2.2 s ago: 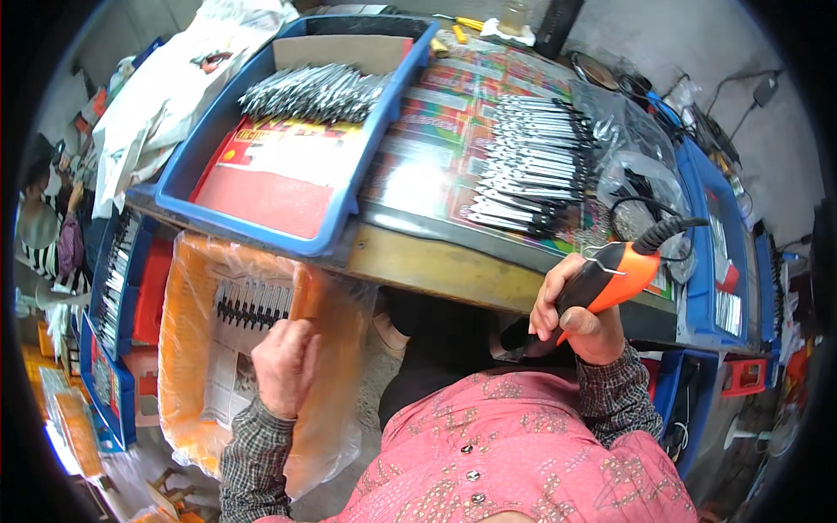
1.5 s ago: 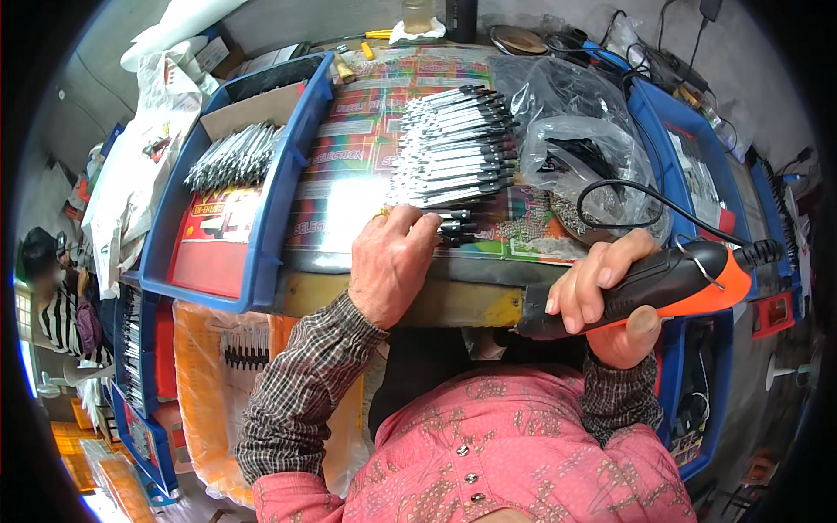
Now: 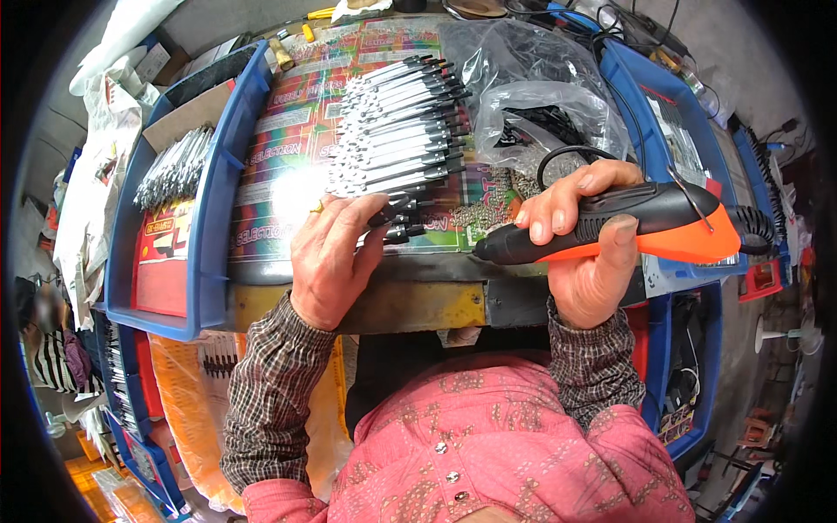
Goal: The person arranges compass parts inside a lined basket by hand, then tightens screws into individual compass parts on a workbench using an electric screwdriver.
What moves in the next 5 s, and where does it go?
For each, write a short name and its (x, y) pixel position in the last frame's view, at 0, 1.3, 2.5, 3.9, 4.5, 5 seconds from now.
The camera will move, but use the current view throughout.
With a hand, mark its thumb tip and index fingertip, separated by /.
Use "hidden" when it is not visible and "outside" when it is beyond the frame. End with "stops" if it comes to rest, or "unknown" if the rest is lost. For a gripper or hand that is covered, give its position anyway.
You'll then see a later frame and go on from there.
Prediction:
orange and black electric screwdriver: (617, 226) (611, 252) (619, 251) (606, 259) (609, 266) (614, 265)
silver compass with black head: (398, 233) (445, 288) (455, 282) stops
left hand: (372, 228)/(380, 201) (429, 301)/(435, 287) (427, 304)/(441, 273) (430, 293)/(435, 285) (427, 293)/(440, 272) (429, 292)/(440, 279)
right hand: (640, 228)/(586, 182) (705, 268)/(623, 199) (687, 268)/(622, 198) (690, 290)/(620, 209) (687, 304)/(620, 218) (692, 296)/(628, 218)

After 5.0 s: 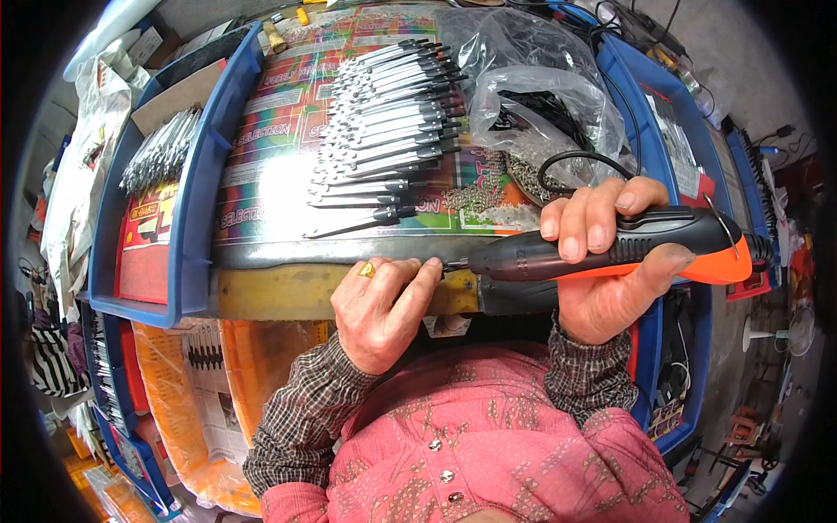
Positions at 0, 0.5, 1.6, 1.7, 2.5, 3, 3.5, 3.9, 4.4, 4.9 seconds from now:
silver compass with black head: (442, 273) (437, 274) (436, 276) (435, 277) (413, 279) (414, 280) (413, 280) (415, 280) (436, 278) (440, 275)

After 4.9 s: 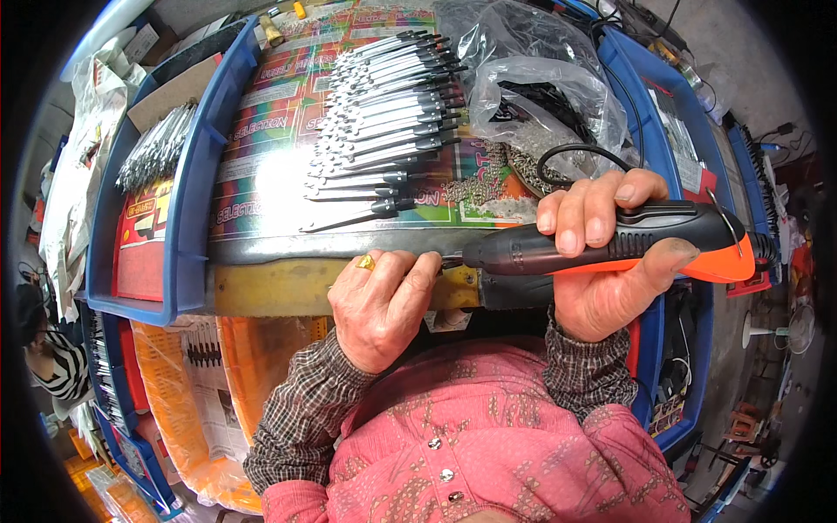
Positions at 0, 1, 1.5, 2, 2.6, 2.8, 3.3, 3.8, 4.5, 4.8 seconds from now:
orange and black electric screwdriver: (616, 243) (647, 281) (613, 316) (584, 332) (550, 344) (540, 341) (532, 346) (498, 353) (469, 343) (490, 343)
silver compass with black head: (439, 269) (422, 294) (397, 317) (409, 322) (415, 308) stops
left hand: (416, 276)/(432, 255) (418, 300)/(422, 280) (400, 329)/(400, 308) (413, 334)/(420, 320) (420, 319)/(424, 318) (420, 318)/(424, 317) (422, 317)/(424, 315) (424, 317)/(427, 315) (429, 317)/(430, 317) (422, 312)/(428, 318)
right hand: (702, 277)/(632, 192) (721, 340)/(671, 224) (668, 400)/(611, 272) (637, 421)/(574, 299) (603, 452)/(539, 312) (598, 446)/(525, 308) (586, 452)/(524, 325) (537, 466)/(490, 324) (476, 440)/(451, 328) (548, 477)/(445, 302)

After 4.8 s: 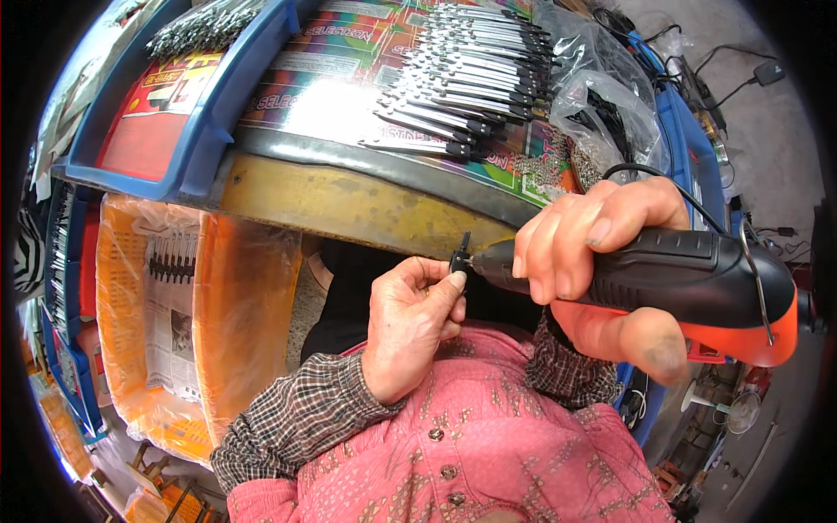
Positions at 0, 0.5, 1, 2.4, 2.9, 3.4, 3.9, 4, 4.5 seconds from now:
orange and black electric screwdriver: (643, 278) (649, 280) (648, 299) (646, 296) (686, 304) (702, 278) (706, 260) (705, 250) (702, 236)
silver compass with black head: (459, 264) (459, 263) (459, 262) (456, 260) (354, 165) (320, 146) (291, 132) stops
silver compass with black head: (424, 148) (424, 148) (424, 148) (424, 148) (424, 148) (424, 148) (456, 160) (460, 159) (455, 154)
right hand: (659, 414)/(605, 236) (670, 396)/(617, 235) (645, 437)/(613, 245) (638, 412)/(590, 239) (678, 391)/(666, 260) (694, 338)/(666, 222) (712, 296)/(673, 208) (715, 274)/(675, 196) unknown

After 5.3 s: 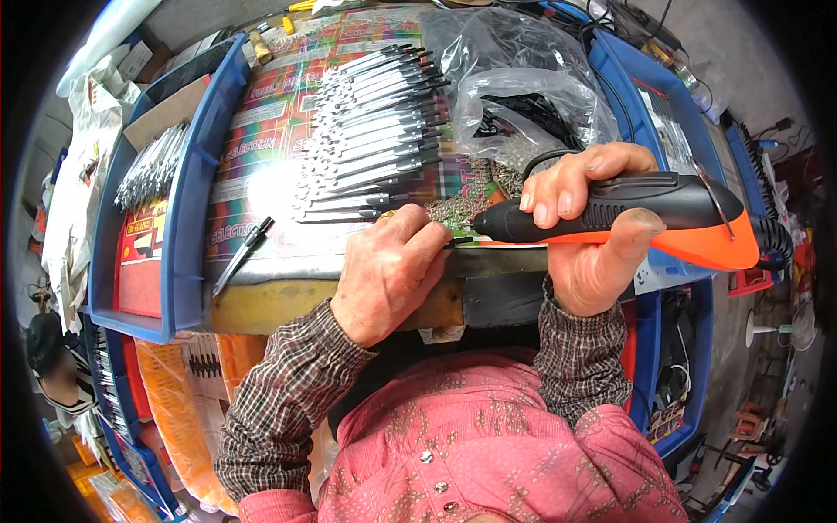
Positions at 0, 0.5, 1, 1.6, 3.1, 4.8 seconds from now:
orange and black electric screwdriver: (620, 216) (624, 223) (629, 228) (634, 227) (639, 307) (523, 387)
silver compass with black head: (452, 242) (435, 241) (444, 239) (448, 240) (413, 278) (411, 328)
left hand: (437, 256)/(438, 241) (434, 245)/(431, 235) (436, 253)/(445, 223) (435, 248)/(444, 228) (412, 292)/(416, 274) (417, 338)/(421, 333)
right hand: (670, 239)/(596, 160) (648, 260)/(608, 170) (685, 288)/(607, 179) (661, 267)/(621, 175) (696, 401)/(651, 263) (568, 484)/(501, 365)

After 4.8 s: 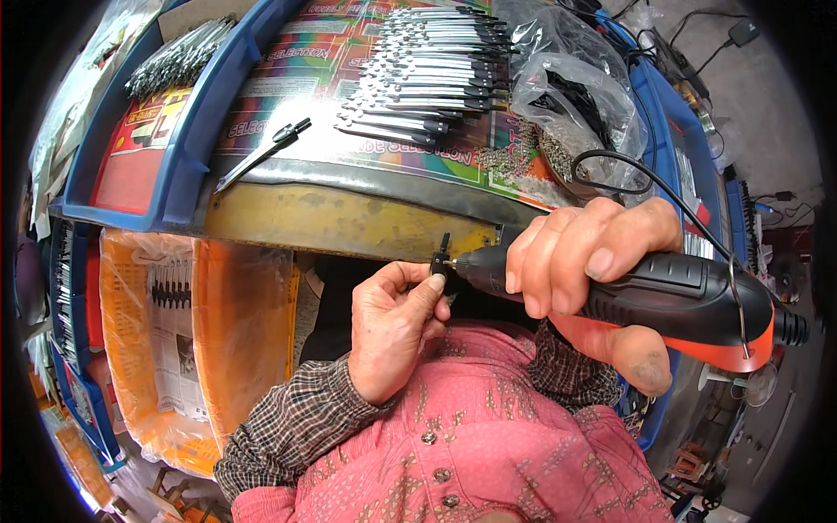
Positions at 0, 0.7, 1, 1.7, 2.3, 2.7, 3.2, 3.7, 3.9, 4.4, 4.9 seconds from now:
orange and black electric screwdriver: (623, 290) (614, 275) (609, 260) (606, 284) (588, 254) (572, 249) (591, 268) (637, 287) (647, 285) (683, 252) (691, 234)
silver compass with black head: (438, 265) (441, 265) (442, 265) (440, 265) (439, 265) (438, 265) (438, 266) (434, 274) (349, 244) (292, 135) (266, 146)
right hand: (648, 403)/(612, 262) (598, 405)/(540, 236) (636, 388)/(558, 230) (629, 410)/(573, 240) (577, 364)/(533, 198) (572, 387)/(523, 226) (601, 417)/(513, 223) (679, 397)/(622, 247) (668, 399)/(629, 241) (673, 331)/(630, 204) (682, 272)/(632, 183)

